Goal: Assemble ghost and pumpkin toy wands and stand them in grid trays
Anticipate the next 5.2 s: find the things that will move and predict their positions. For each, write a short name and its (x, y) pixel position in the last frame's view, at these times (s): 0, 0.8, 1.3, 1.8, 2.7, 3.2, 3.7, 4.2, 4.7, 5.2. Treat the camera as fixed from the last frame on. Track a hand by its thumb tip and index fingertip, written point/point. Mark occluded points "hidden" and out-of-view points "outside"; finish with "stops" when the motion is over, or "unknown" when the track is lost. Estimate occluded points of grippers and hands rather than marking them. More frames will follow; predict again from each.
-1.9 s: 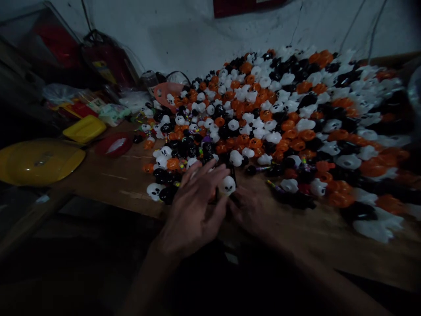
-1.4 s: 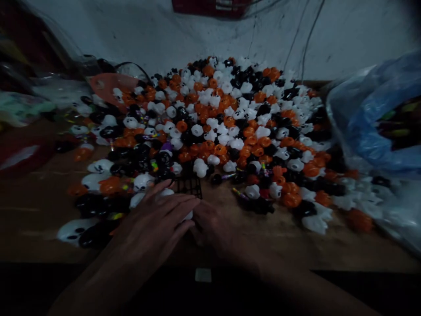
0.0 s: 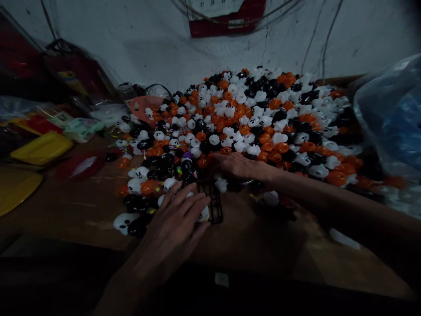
white ghost wand: (221, 184) (204, 187) (209, 186) (212, 187) (213, 195) (210, 195) (207, 195) stops
black wand body: hidden hidden hidden hidden hidden hidden hidden hidden (283, 216) (311, 206)
left hand: (204, 219)/(212, 201) (200, 225)/(204, 210) (199, 223)/(203, 210) (200, 223)/(204, 208) (214, 200)/(211, 181) unknown
right hand: (225, 169)/(214, 173) (211, 204)/(204, 201) (213, 203)/(205, 200) (211, 203)/(208, 205) (209, 207)/(208, 210) (210, 215)/(204, 201) (312, 192)/(307, 197) (285, 196)/(276, 197) (289, 221)/(279, 210) (315, 219)/(301, 203)

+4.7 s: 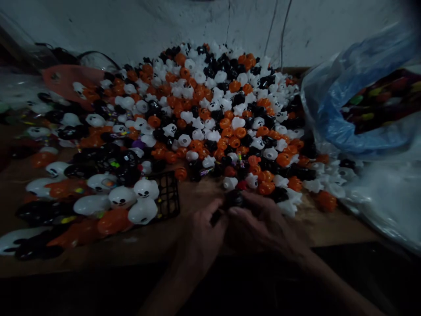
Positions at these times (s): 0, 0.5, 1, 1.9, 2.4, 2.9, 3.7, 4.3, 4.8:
white ghost wand: (230, 183) (230, 180) (210, 198) (214, 208) (201, 195) (204, 206) (209, 227) (211, 231) (219, 236)
orange pumpkin head: (181, 174) (181, 174) (181, 174) (181, 174) (181, 174) (193, 172) (213, 197) (215, 207) (220, 212)
black wand body: (233, 200) (257, 187) (228, 203) (220, 213) hidden hidden (230, 197) (230, 202) (237, 218)
left hand: (225, 210)/(229, 204) (231, 187)/(230, 181) (206, 188)/(213, 187) (212, 196)/(223, 201) (210, 184)/(209, 174) (197, 174)/(190, 163) (218, 196)/(215, 192) (213, 201)/(220, 192) (222, 214)/(225, 208)
right hand: (235, 205)/(229, 195) (259, 199)/(251, 185) (235, 216)/(231, 214) (223, 222)/(220, 214) (247, 199)/(245, 191) (238, 159)/(241, 161) (239, 202)/(233, 190) (241, 207)/(234, 195) (245, 227)/(236, 214)

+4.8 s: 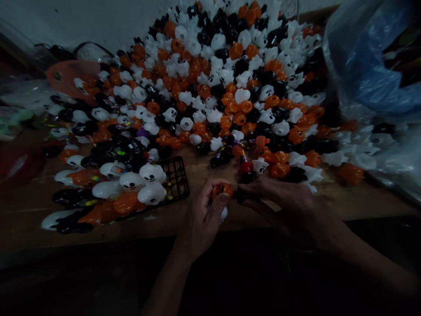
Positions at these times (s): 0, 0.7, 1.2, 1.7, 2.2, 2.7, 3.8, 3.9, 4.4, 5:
white ghost wand: (223, 212) hidden hidden hidden hidden hidden (196, 170) (196, 170) (200, 168) (190, 147)
orange pumpkin head: (222, 190) (221, 195) (177, 148) (155, 149) (153, 155) (155, 158) (150, 156) stops
black wand body: (241, 195) (242, 195) (185, 166) hidden hidden hidden hidden hidden hidden hidden
left hand: (226, 193)/(229, 186) (234, 200)/(231, 186) (167, 189)/(164, 158) (154, 203)/(147, 167) (134, 205)/(122, 173) unknown
right hand: (250, 203)/(240, 191) (248, 204)/(238, 193) (192, 175)/(188, 173) (164, 167)/(167, 173) (167, 172)/(169, 175) (167, 175)/(161, 175) (209, 196)/(208, 197) (210, 198)/(201, 193) (208, 198)/(208, 199) (196, 172)/(201, 176)

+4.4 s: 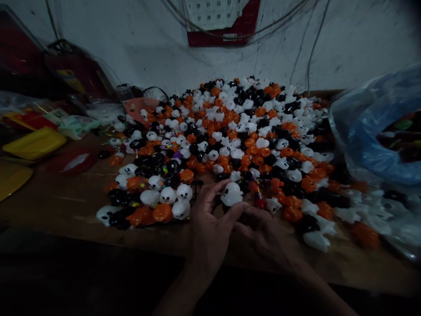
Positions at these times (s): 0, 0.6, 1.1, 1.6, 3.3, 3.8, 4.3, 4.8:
white ghost wand: (231, 195) (222, 177) (197, 166) (191, 170) hidden (185, 164) stops
bunch of orange and white toy wands: hidden hidden hidden hidden hidden hidden (174, 256) (210, 249)
left hand: (240, 201)/(229, 182) (204, 184)/(197, 160) (190, 179)/(191, 167) (187, 179)/(187, 166) (118, 152)/(111, 146) unknown
right hand: (232, 222)/(230, 223) (222, 198)/(224, 202) (195, 179)/(192, 181) (195, 182)/(191, 182) unknown

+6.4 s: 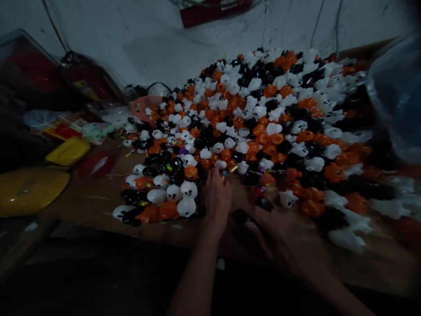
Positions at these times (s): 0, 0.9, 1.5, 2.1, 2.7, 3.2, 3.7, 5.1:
black wand body: (241, 217) (267, 207) (259, 187) (265, 202) (260, 216) (263, 226) (255, 225) (222, 214)
black ghost head: hidden (243, 218) (264, 224) (243, 208) (245, 210) (251, 214) (238, 216) (214, 201)
bunch of orange and white toy wands: (224, 177) (225, 236) (255, 245) (239, 238) (242, 239) (245, 241) (222, 236) (207, 267)
left hand: (225, 181)/(222, 166) (242, 220)/(239, 206) (264, 222)/(262, 214) (241, 206)/(247, 203) (241, 205)/(249, 204) (250, 213)/(250, 207) (238, 223)/(232, 207) (209, 249)/(223, 251)
right hand: (255, 220)/(246, 217) (279, 216)/(269, 206) (269, 198)/(259, 190) (269, 214)/(264, 202) (266, 227)/(261, 222) (260, 224)/(256, 213) (254, 229)/(249, 232) (214, 212)/(214, 210)

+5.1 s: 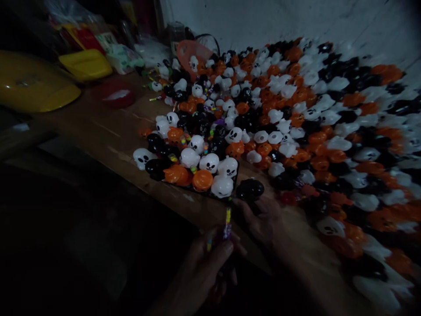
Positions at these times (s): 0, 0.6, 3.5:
black ghost head: (250, 190) (247, 198) (247, 191)
bunch of orange and white toy wands: (220, 255) (222, 258) (316, 295)
left hand: (232, 239)/(239, 245) (231, 246)/(237, 255) (284, 220)/(300, 249)
right hand: (240, 201)/(237, 198) (243, 208)/(238, 200) (317, 277)/(299, 256)

